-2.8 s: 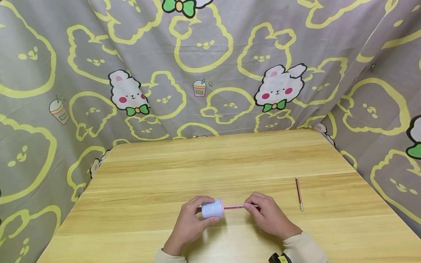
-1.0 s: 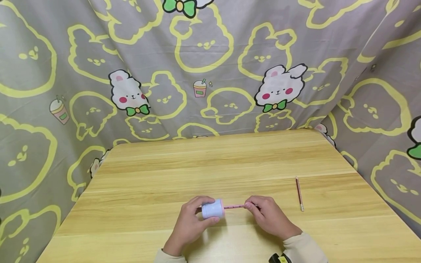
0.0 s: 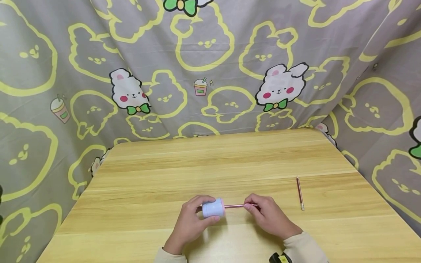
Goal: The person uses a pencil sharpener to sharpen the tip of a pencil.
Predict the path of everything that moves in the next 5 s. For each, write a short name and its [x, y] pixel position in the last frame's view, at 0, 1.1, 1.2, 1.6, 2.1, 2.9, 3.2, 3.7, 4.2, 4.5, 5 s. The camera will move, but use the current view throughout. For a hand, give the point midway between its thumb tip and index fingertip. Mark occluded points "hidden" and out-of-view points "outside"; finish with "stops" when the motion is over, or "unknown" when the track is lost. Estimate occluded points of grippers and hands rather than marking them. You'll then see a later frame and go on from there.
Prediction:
red striped pencil: [240, 206] [238, 205] [239, 205] [239, 205] [239, 206] [240, 207] [239, 207] [240, 206] [240, 206] [240, 206] [249, 196]
right hand: [245, 209] [243, 207] [243, 206] [245, 207] [243, 208] [244, 210] [242, 210] [242, 210] [240, 209] [242, 208] [254, 199]

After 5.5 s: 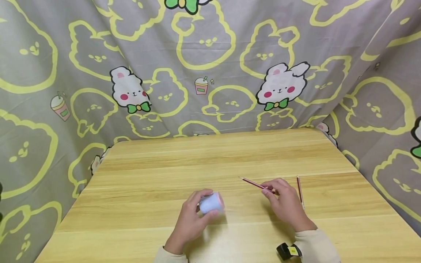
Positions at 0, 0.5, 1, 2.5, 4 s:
blue and pink pencil sharpener: [211, 204] [204, 198] [201, 197] [198, 199] [200, 203]
red striped pencil: [259, 186] [264, 180] [269, 178] [273, 189] [270, 194]
left hand: [216, 203] [208, 197] [204, 198] [200, 199] [202, 204]
right hand: [263, 190] [269, 187] [274, 185] [276, 194] [272, 200]

